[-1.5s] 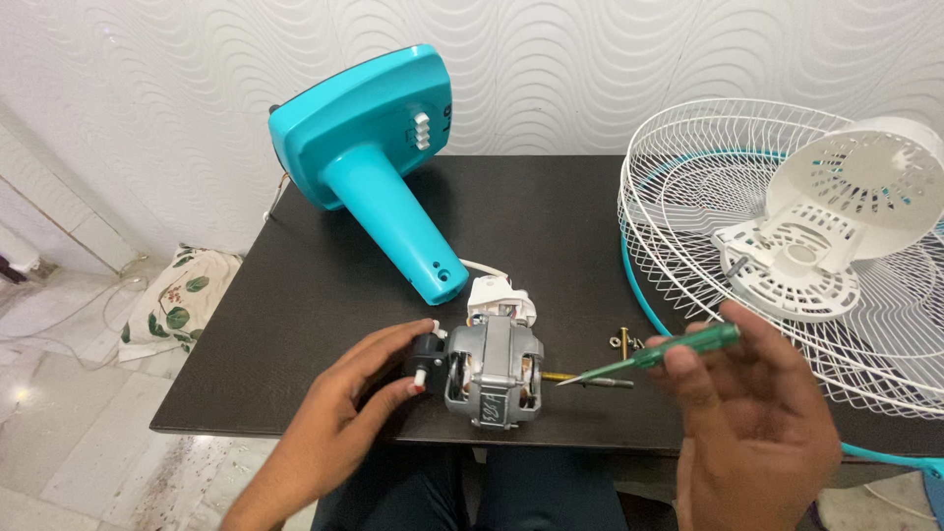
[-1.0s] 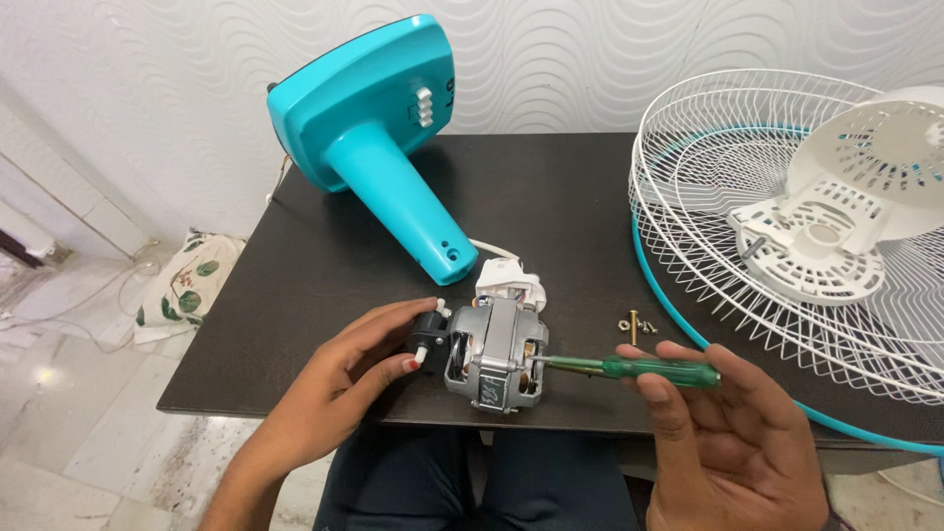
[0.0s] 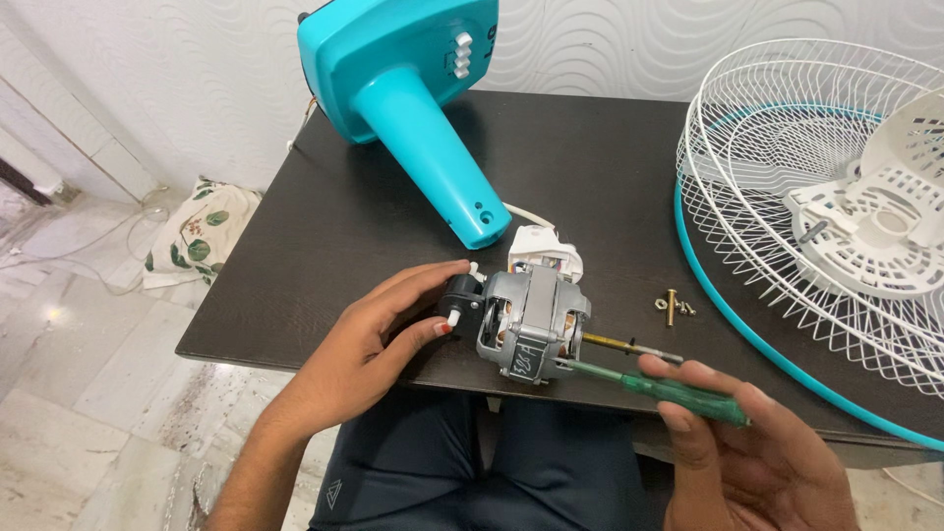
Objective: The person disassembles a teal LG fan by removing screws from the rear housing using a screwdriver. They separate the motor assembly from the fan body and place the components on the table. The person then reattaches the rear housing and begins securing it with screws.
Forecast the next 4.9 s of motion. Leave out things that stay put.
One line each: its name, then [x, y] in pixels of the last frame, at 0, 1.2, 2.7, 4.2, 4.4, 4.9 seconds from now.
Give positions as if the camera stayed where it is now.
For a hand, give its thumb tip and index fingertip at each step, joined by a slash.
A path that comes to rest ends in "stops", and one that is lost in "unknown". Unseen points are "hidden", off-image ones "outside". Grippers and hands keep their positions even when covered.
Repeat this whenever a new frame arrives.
green-handled screwdriver: [655, 388] [678, 385] [686, 450] [658, 344] [642, 355] [603, 355]
fan motor assembly with white bracket: [531, 320] [547, 331] [584, 308] [594, 244] [594, 238] [593, 231]
left hand: [447, 327]/[467, 268] [480, 428]/[479, 334] [493, 398]/[471, 329] [559, 359]/[500, 263] [541, 333]/[504, 254] [527, 330]/[496, 251]
right hand: [687, 411]/[745, 368] [705, 392]/[746, 358] [610, 418]/[650, 378] [683, 360]/[688, 345] [664, 364]/[666, 352] [617, 381]/[627, 350]

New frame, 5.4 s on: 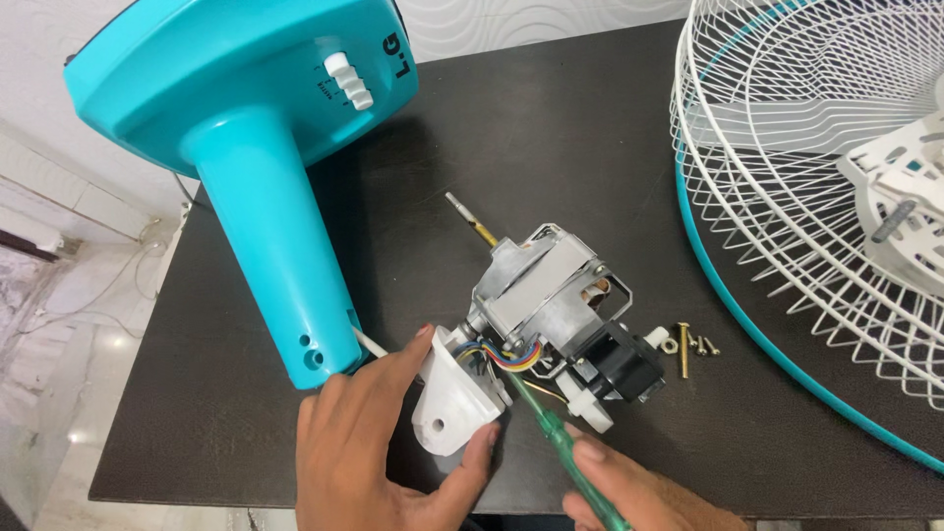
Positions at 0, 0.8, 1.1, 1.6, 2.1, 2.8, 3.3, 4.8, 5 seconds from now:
green-handled screwdriver: [563, 445] [768, 476] [864, 490] [863, 507] [827, 470] [774, 420] [743, 443] [621, 360] [612, 343]
fan motor assembly with white bracket: [543, 299] [530, 287] [537, 299] [546, 323] [608, 364] [585, 359] [569, 353] [577, 260] [564, 251]
teal fan base with black underside: [248, 140] [248, 140] [248, 140] [248, 140] [248, 140] [248, 140] [247, 145] [186, 186] [167, 208]
left hand: [483, 446]/[420, 353] [491, 431]/[424, 344] [414, 355]/[404, 318] [433, 263]/[443, 241] [437, 282]/[442, 250] [125, 126]/outside [181, 171]/[81, 108] [140, 224]/[19, 196] [137, 254]/[6, 245]
right hand: [601, 462]/[582, 431] [756, 433]/[731, 410] [799, 431]/[775, 412] [815, 433]/[782, 424] [797, 420]/[758, 420] [795, 378]/[753, 414] [750, 392]/[721, 395] [596, 359]/[607, 336] [583, 334]/[599, 306]

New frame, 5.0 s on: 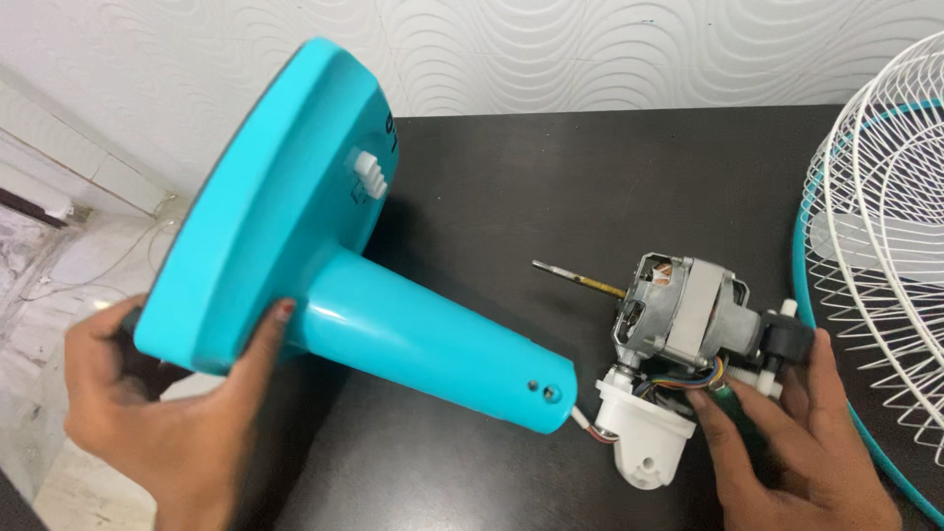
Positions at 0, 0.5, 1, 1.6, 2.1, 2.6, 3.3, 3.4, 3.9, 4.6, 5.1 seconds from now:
green-handled screwdriver: [737, 416] [752, 349] [721, 384] [693, 370] outside [905, 502] [820, 451] [784, 426] [765, 366] [801, 418] outside
fan motor assembly with white bracket: [684, 314] [668, 281] [688, 270] [673, 251] [657, 257] [657, 257] [665, 256] [660, 259] [649, 236] [633, 238] [633, 238]
teal fan base with black underside: [302, 258] [352, 319] [416, 360] [373, 339] [342, 351] [352, 351] [382, 328] [380, 327] [448, 346] [500, 328] [477, 363]
left hand: [281, 311]/[163, 304] [369, 378]/[241, 381] [428, 461]/[310, 418] [338, 453]/[301, 397] [348, 439]/[291, 382] [360, 448]/[289, 390] [339, 483]/[317, 429] [337, 481]/[315, 438] [385, 529]/[339, 511] outside/[407, 514] outside/[403, 502]
right hand: [704, 402]/[719, 373] [731, 357]/[749, 332] [704, 400]/[716, 365] [688, 390]/[693, 340] [793, 506]/[819, 514] [837, 480]/[857, 498] [750, 415]/[781, 394] [712, 402]/[754, 359] [713, 360]/[741, 300] [695, 389]/[721, 331] [466, 520]/[553, 430]

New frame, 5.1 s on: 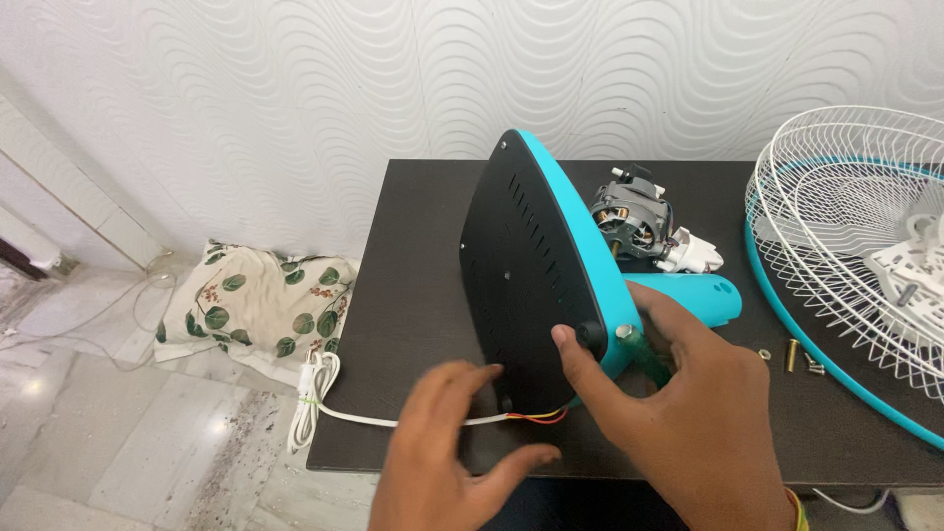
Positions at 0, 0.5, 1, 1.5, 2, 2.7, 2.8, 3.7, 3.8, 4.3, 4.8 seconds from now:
green-handled screwdriver: [646, 357] [657, 362] [754, 433] [934, 494] outside outside outside [798, 480] [793, 472] [780, 446] [857, 415]
teal fan base with black underside: [549, 273] [543, 284] [591, 306] [684, 314] [799, 323] [821, 301] [849, 289] [645, 401] [641, 394] [633, 376] [632, 379]
bundled white power cord: [311, 395] [303, 394] [416, 430] [503, 414] [586, 481] [544, 405] [542, 325] [507, 270] [497, 283] [507, 281] [467, 269]
left hand: [540, 440]/[488, 378] [319, 384]/[290, 377] [397, 408]/[413, 375] [564, 416]/[539, 387] [670, 506]/[603, 383] [615, 400]/[540, 314] [596, 333]/[564, 306] [531, 320]/[542, 274] [525, 335]/[534, 284] [532, 301]/[535, 275] [482, 275]/[460, 245]
right hand: [560, 338]/[605, 297] [575, 355]/[608, 311] [663, 396]/[694, 354] [840, 458]/[831, 431] outside/[876, 461] outside/[852, 444] outside/[857, 431] [710, 453]/[719, 468] [701, 448]/[706, 456] [697, 419]/[725, 425] [840, 422]/[828, 390]

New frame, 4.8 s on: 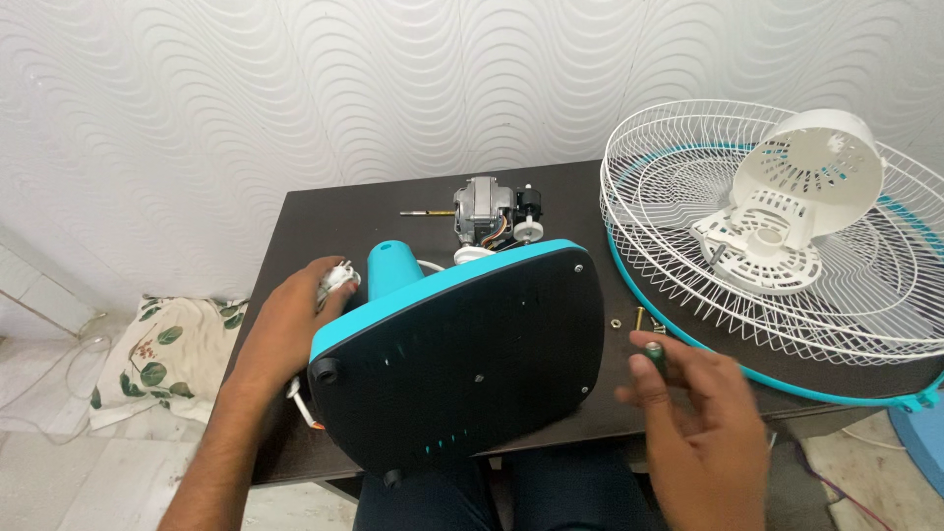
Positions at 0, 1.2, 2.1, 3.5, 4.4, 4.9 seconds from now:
green-handled screwdriver: [656, 358] [649, 358] [642, 354] [648, 337] [631, 319] [631, 330]
left hand: [356, 285]/[340, 261] [364, 235]/[373, 216] [565, 300]/[565, 227] [555, 303]/[597, 245] [546, 297]/[590, 241] [534, 308]/[579, 248]
right hand: [642, 366]/[638, 342] [686, 380]/[718, 381] [671, 384]/[681, 356] [657, 367]/[674, 340] [652, 367]/[657, 341] [660, 370]/[669, 329]

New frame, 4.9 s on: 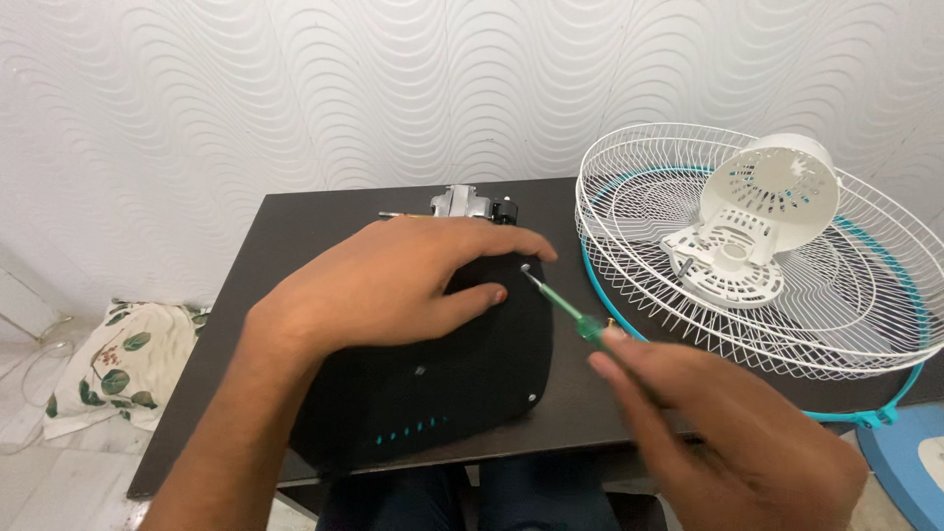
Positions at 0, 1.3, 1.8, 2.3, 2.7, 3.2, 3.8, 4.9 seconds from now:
green-handled screwdriver: [590, 329] [479, 166] [474, 164] [556, 151] [594, 286] [560, 306] [555, 304] [567, 299]
fan motor assembly with white bracket: [465, 204] [467, 194] [464, 192] [463, 172] stops
teal fan base with black underside: [422, 361] [366, 341] [389, 324] [400, 337] [394, 325] stops
left hand: [496, 306]/[544, 249] [404, 362]/[424, 307] [447, 335]/[448, 285] [489, 280]/[471, 224] [498, 290]/[538, 218] [499, 284]/[529, 247] [495, 284]/[523, 253] [498, 270]/[510, 259]
right hand: [616, 369]/[626, 328] [487, 224]/[502, 189] [486, 221]/[498, 185] [554, 173]/[550, 181] [593, 291]/[602, 260] [546, 315]/[556, 272] [549, 312]/[553, 274] [542, 288]/[552, 294]

